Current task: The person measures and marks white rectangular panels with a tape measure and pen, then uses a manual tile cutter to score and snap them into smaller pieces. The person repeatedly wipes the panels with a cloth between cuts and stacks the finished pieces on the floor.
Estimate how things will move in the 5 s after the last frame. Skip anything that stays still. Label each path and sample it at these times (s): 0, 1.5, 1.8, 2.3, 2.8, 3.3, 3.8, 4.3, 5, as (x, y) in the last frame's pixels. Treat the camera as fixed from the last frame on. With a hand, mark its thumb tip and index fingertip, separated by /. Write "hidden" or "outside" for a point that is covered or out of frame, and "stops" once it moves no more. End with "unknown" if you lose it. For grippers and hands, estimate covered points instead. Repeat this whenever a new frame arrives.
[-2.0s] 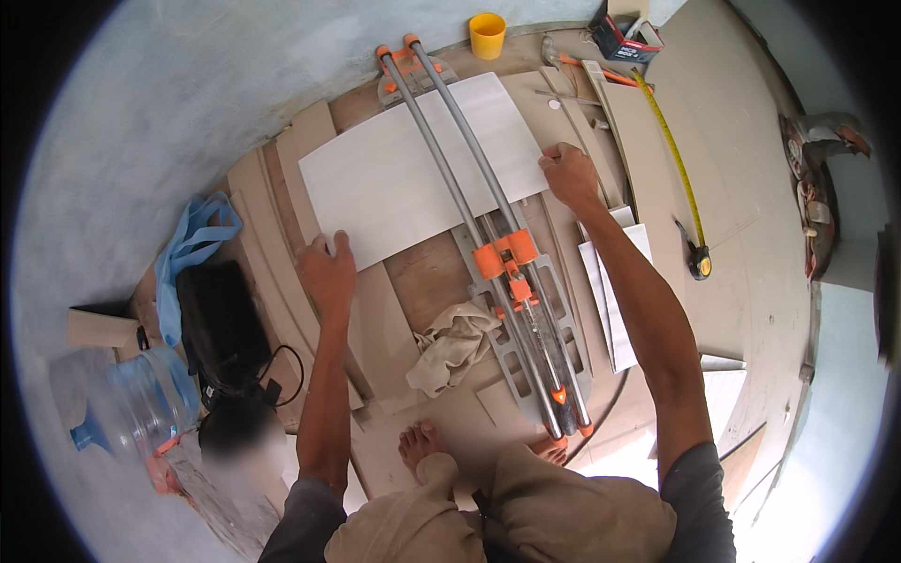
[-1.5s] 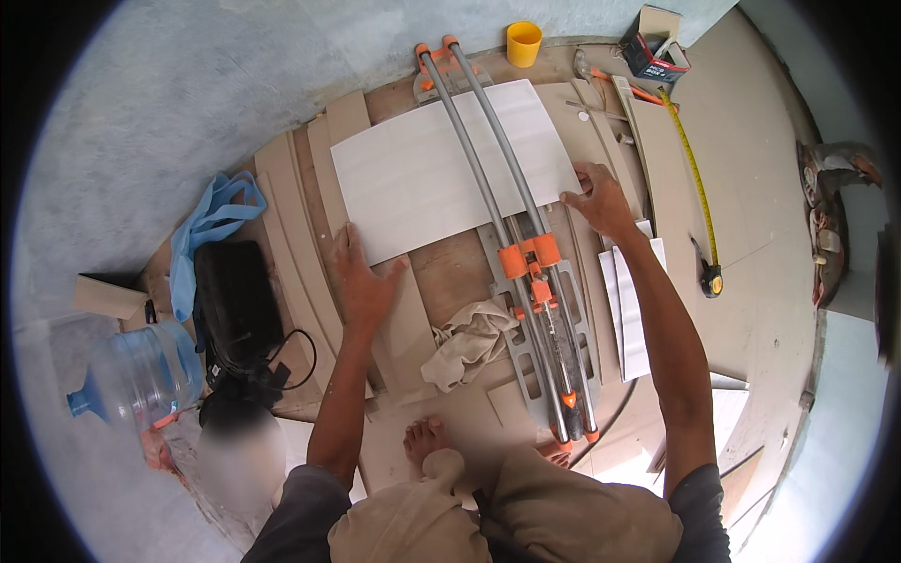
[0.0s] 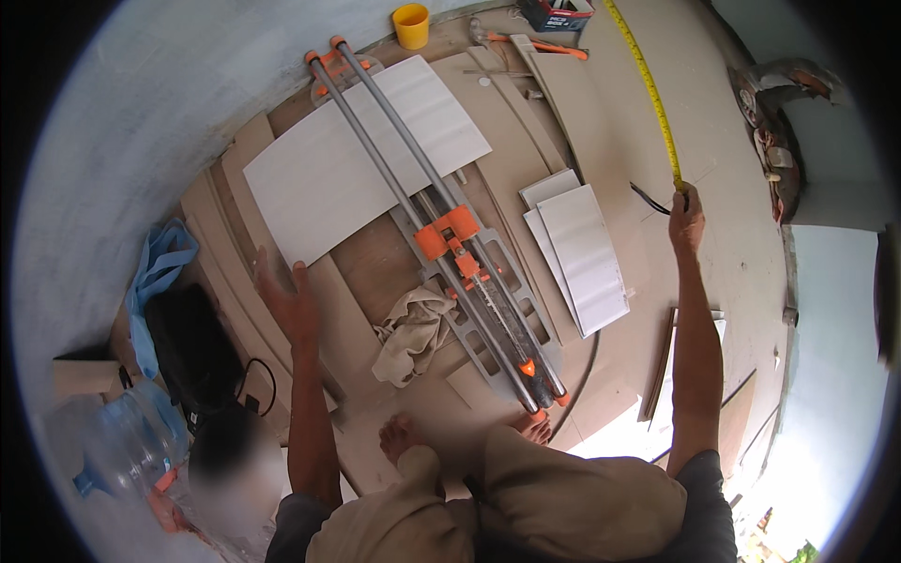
yellow and black tape measure: (684, 197) (506, 150) (510, 147) (506, 146) (522, 143) (520, 144) (514, 146) (510, 149) (507, 148)
blue and white pen: (462, 176) (462, 176) (462, 176) (462, 176) (466, 175) (483, 192) (529, 193) (514, 191) (500, 195)
left hand: (296, 265)/(260, 250) (290, 263)/(290, 258) (288, 264)/(289, 258) (288, 266)/(286, 260) (288, 264)/(287, 258) (290, 263)/(290, 256) stops
right hand: (674, 192)/(676, 182) (511, 155)/(504, 146) (509, 152)/(505, 140) (497, 152)/(501, 139) (477, 188)/(482, 186) (499, 206)/(506, 199) (552, 190)/(541, 190) (527, 173)/(518, 182) (479, 184)/(489, 190)

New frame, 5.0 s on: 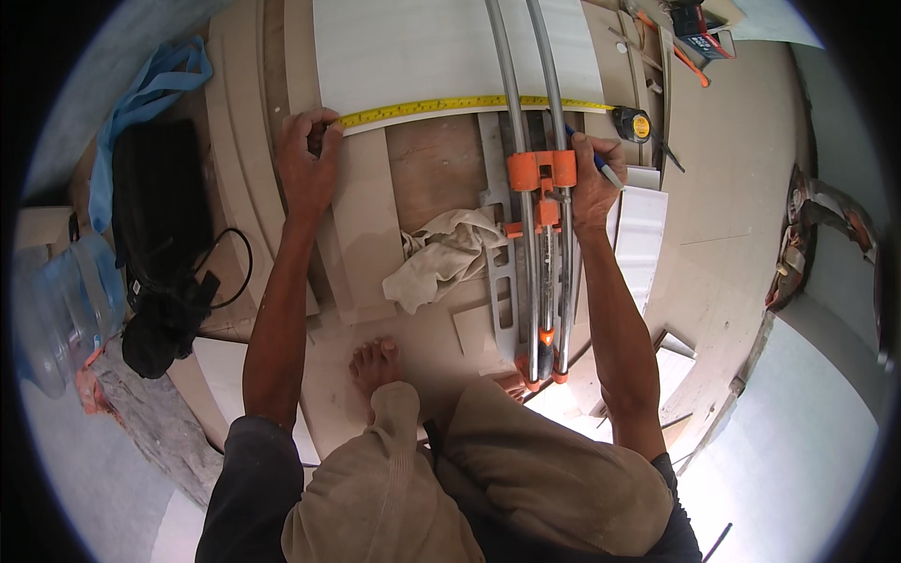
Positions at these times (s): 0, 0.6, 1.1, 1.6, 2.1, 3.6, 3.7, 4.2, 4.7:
yellow and black tape measure: (632, 124) (631, 125) (632, 125) (626, 119) (620, 40) outside outside outside (603, 0)
blue and white pen: (597, 159) (595, 156) (597, 156) (635, 107) (627, 42) outside (625, 1) (574, 11) (572, 11)
left hand: (336, 126)/(333, 115) (336, 125)/(333, 114) (337, 125)/(333, 114) (329, 123)/(330, 118) (318, 20)/(318, 18) outside stops
right hand: (579, 136)/(583, 147) (579, 134)/(582, 144) (583, 135)/(585, 142) (616, 130)/(625, 103) (616, 62)/(617, 32) (598, 1)/outside outside outside outside

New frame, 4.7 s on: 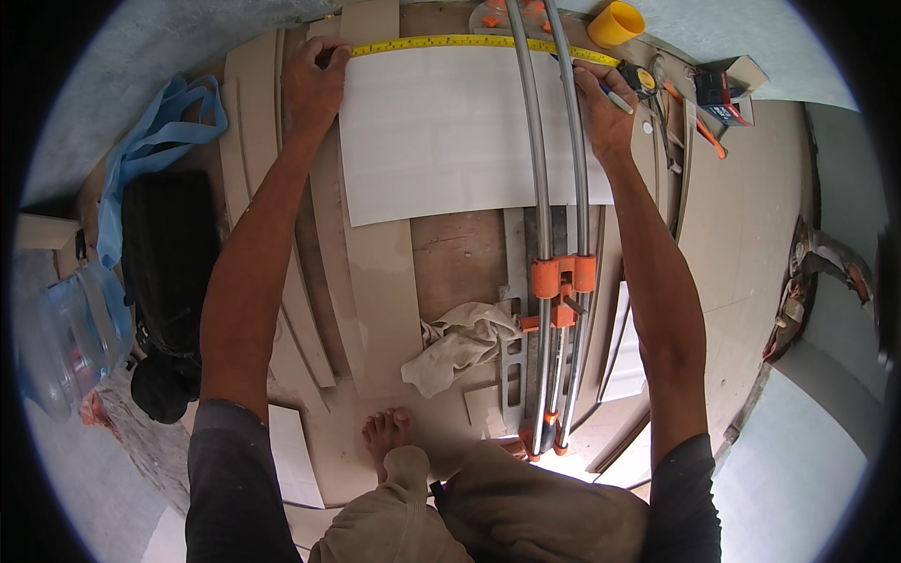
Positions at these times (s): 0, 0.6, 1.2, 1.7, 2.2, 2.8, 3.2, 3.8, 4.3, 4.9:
yellow and black tape measure: (638, 80) (638, 79) (631, 76) (650, 83) (715, 209) (703, 303) (707, 312) stops
blue and white pen: (604, 87) (601, 86) (642, 83) (655, 82) (725, 211) (703, 310) (720, 293) (695, 262) (668, 233) (668, 233)
left hand: (345, 48)/(341, 43) (345, 48)/(341, 43) (342, 49)/(340, 45) (347, 45)/(345, 37) (365, 73)/(357, 44) (376, 153)/(361, 111) (369, 163)/(347, 120) (409, 215)/(370, 121) (408, 215)/(370, 126) (394, 211)/(347, 131)
right hand: (578, 71)/(575, 65) (576, 72)/(574, 65) (621, 79)/(632, 60) (634, 92)/(646, 66) (702, 212)/(719, 195) (692, 297)/(709, 295) (706, 296)/(723, 277) (625, 212)/(634, 186) (603, 203)/(616, 178) (589, 200)/(603, 176)

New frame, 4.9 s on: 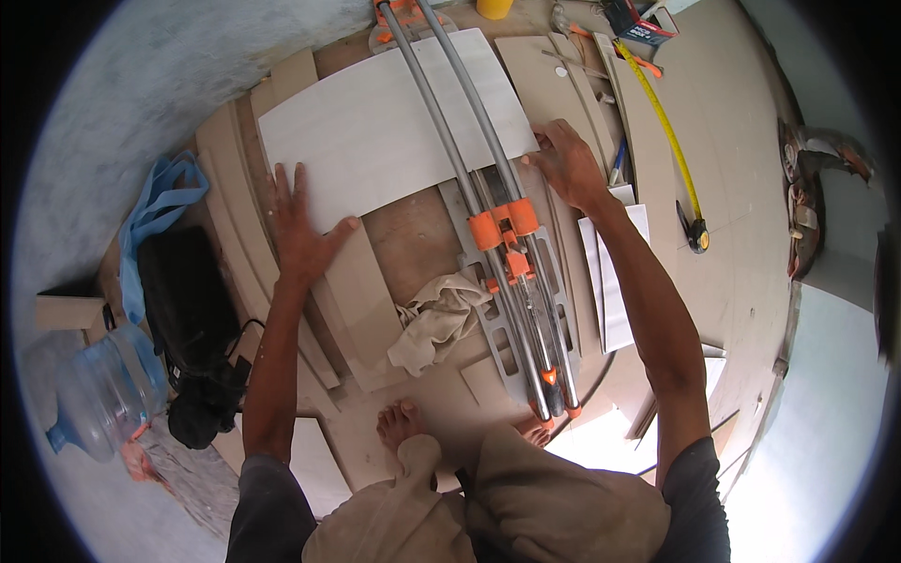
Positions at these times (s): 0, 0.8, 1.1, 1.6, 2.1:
left hand: (356, 219)/(298, 164) (356, 222)/(297, 167) (358, 221)/(293, 165) (357, 226)/(291, 167) (356, 230)/(278, 174)

